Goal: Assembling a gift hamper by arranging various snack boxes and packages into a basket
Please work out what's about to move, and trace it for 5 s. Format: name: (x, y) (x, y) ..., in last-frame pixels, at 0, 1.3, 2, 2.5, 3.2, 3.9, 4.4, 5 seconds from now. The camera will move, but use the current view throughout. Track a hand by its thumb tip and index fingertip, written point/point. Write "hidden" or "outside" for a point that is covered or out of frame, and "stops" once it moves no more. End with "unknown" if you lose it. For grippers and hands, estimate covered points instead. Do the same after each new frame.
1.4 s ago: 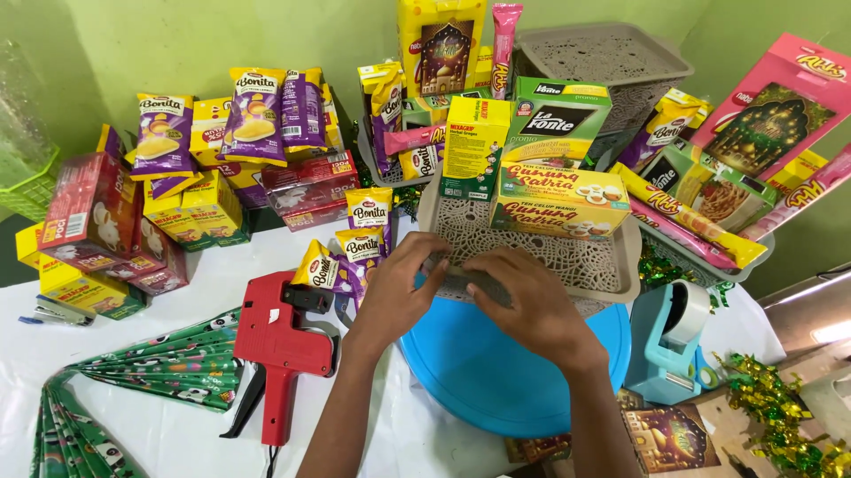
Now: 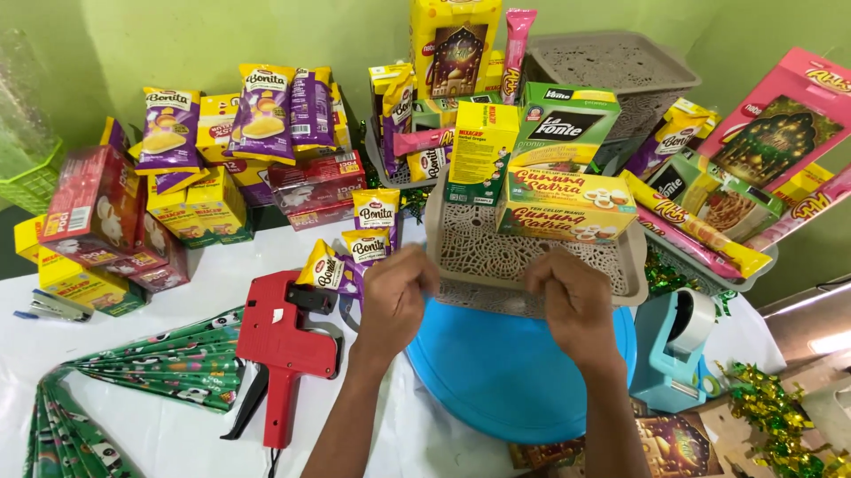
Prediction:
left hand: (415, 258)/(437, 297) (363, 366)/(383, 197) (347, 227)/(348, 206) (423, 245)/(431, 225) (495, 290)/(495, 277) (497, 290)/(493, 280) (499, 290)/(493, 280) (492, 288)/(490, 285)
right hand: (556, 270)/(527, 292) (676, 318)/(625, 181) (542, 247)/(524, 231) (555, 239)/(527, 254) (526, 250)/(520, 244) (521, 180)/(513, 161) (522, 184)/(517, 170) (524, 257)/(530, 271)

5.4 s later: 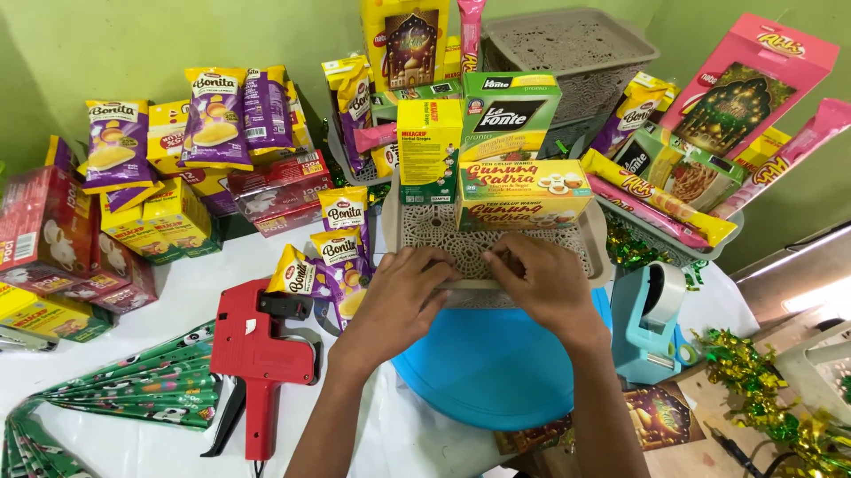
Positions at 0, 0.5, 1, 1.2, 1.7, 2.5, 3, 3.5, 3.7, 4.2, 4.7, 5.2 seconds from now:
beige lattice basket with boxes: (495, 239) (496, 241) (502, 240) (513, 245) (513, 245) (494, 243) stops
left hand: (452, 291)/(455, 284) (446, 263)/(457, 256) (461, 287)/(448, 288) (477, 301)/(486, 279) (458, 307)/(517, 192) (544, 290)/(534, 284) (535, 281)/(537, 283) (538, 284)/(545, 279) (539, 283)/(545, 281) (538, 286)/(555, 280) (645, 364)/(635, 354) (661, 375)/(659, 331)
right hand: (488, 255)/(493, 257) (523, 248)/(513, 231) (525, 249)/(530, 260) (543, 235)/(551, 207) (731, 276)/(655, 161) (541, 230)/(551, 258) (558, 233)/(545, 244) (544, 228)/(542, 237) (544, 229)/(537, 232) (587, 231)/(568, 241) (644, 312)/(638, 326) (674, 363)/(670, 355)

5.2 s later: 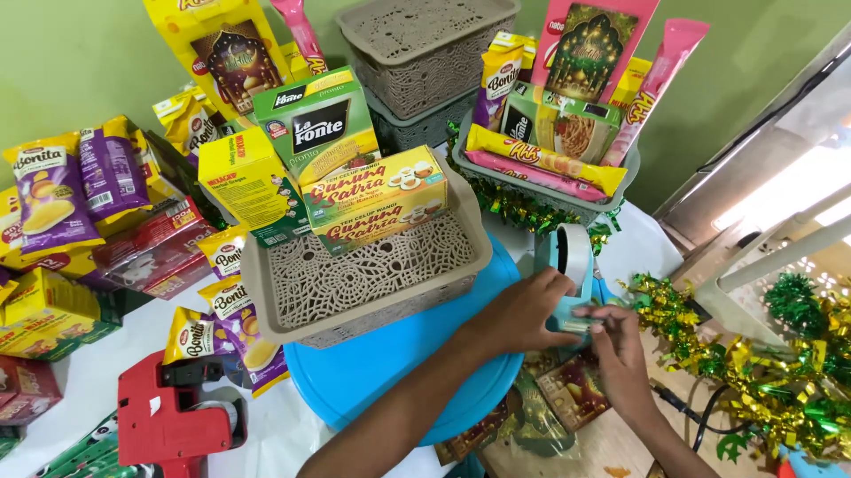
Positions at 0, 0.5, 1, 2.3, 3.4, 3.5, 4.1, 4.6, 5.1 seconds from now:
strip of clear tape: hidden hidden (576, 335) (468, 326) (322, 264) stops
left hand: (581, 343)/(575, 296) (563, 336)/(577, 268) (573, 343)/(574, 270) (462, 332)/(468, 326) (266, 270)/(266, 249) (270, 272)/(269, 246) (289, 275)/(279, 246) (281, 278)/(265, 253) (282, 274)/(271, 258)
right hand: (595, 325)/(592, 316) (587, 317)/(568, 308) (600, 344)/(579, 338) (479, 363)/(476, 361) (377, 264)/(374, 230) (364, 267)/(360, 241) (349, 265)/(345, 255) (344, 268)/(347, 261) (340, 278)/(352, 265)

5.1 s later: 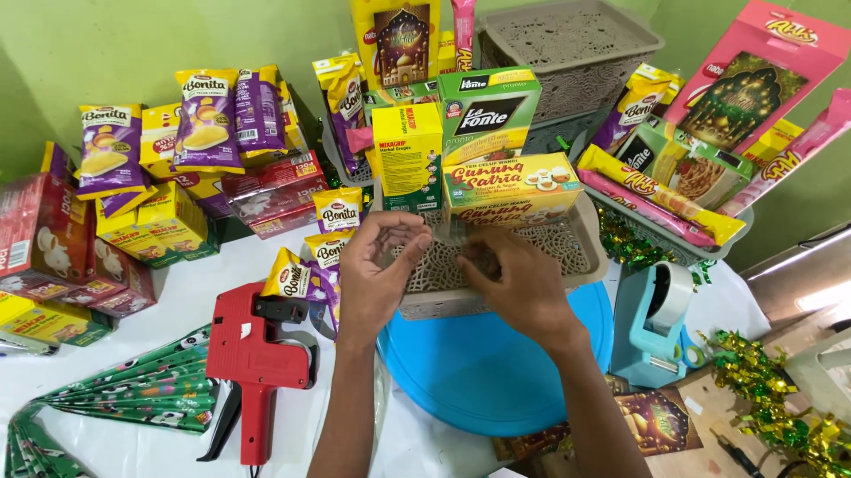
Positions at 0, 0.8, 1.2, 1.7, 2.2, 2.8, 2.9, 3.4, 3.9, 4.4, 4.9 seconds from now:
left hand: (427, 237)/(420, 221) (429, 235)/(427, 220) (432, 240)/(425, 226) (444, 243)/(442, 220) (472, 287)/(481, 267) (471, 289)/(476, 278) (463, 270)/(468, 250) (466, 259)/(467, 263) (470, 259)/(479, 239) (447, 252)/(464, 236) (435, 239)/(455, 231)
right hand: (460, 256)/(468, 247) (455, 265)/(464, 250) (466, 256)/(470, 229) (509, 228)/(509, 228) (493, 247)/(488, 219) (498, 269)/(481, 234) (495, 276)/(480, 237) (485, 285)/(484, 218) (501, 248)/(524, 192) (513, 245)/(533, 194) (501, 247)/(511, 202)

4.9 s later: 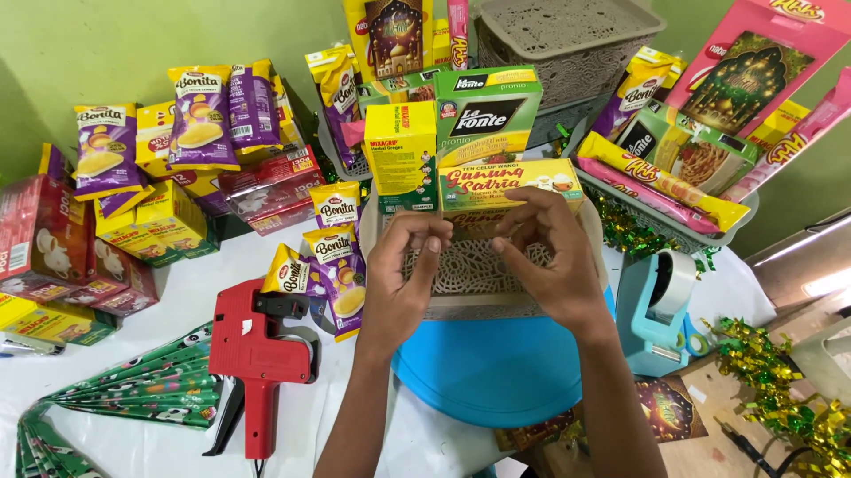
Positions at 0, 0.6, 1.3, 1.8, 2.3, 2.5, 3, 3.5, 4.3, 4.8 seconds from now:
left hand: (432, 232)/(451, 224) (445, 238)/(450, 219) (476, 250)/(465, 226) (466, 272)/(477, 249) (478, 301)/(481, 261) (463, 279)/(478, 260) (422, 237)/(452, 237) (397, 224)/(429, 212) (414, 242)/(449, 256) (462, 280)/(473, 270)
right hand: (499, 239)/(509, 194) (480, 258)/(487, 206) (486, 253)/(489, 239) (546, 213)/(550, 204) (508, 248)/(505, 224) (497, 254)/(491, 228) (477, 272)/(473, 236) (468, 277)/(467, 231) (514, 249)/(498, 229) (512, 270)/(497, 244)

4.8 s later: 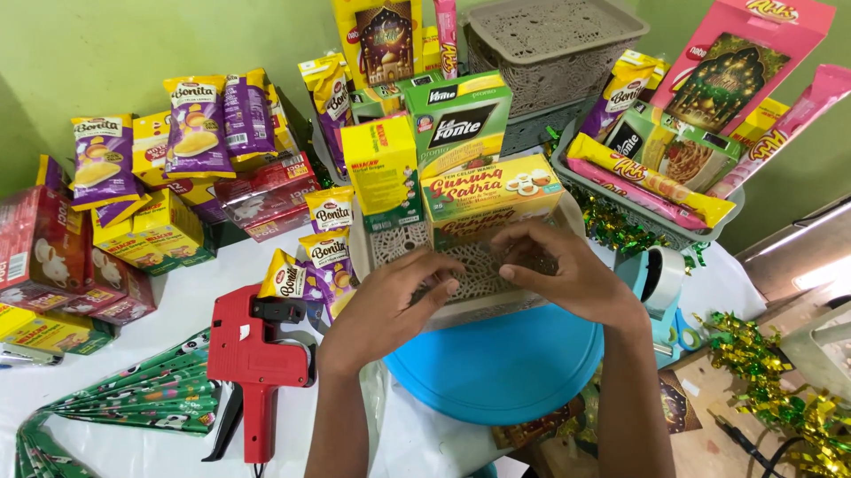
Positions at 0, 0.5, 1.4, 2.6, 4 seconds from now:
left hand: (454, 279)/(465, 269) (450, 276)/(457, 260) (464, 286)/(460, 284) (291, 331)/(365, 184) (337, 357)/(424, 199)
right hand: (503, 269)/(489, 244) (503, 278)/(489, 246) (500, 276)/(489, 251) (708, 248)/(574, 150) (701, 280)/(544, 169)

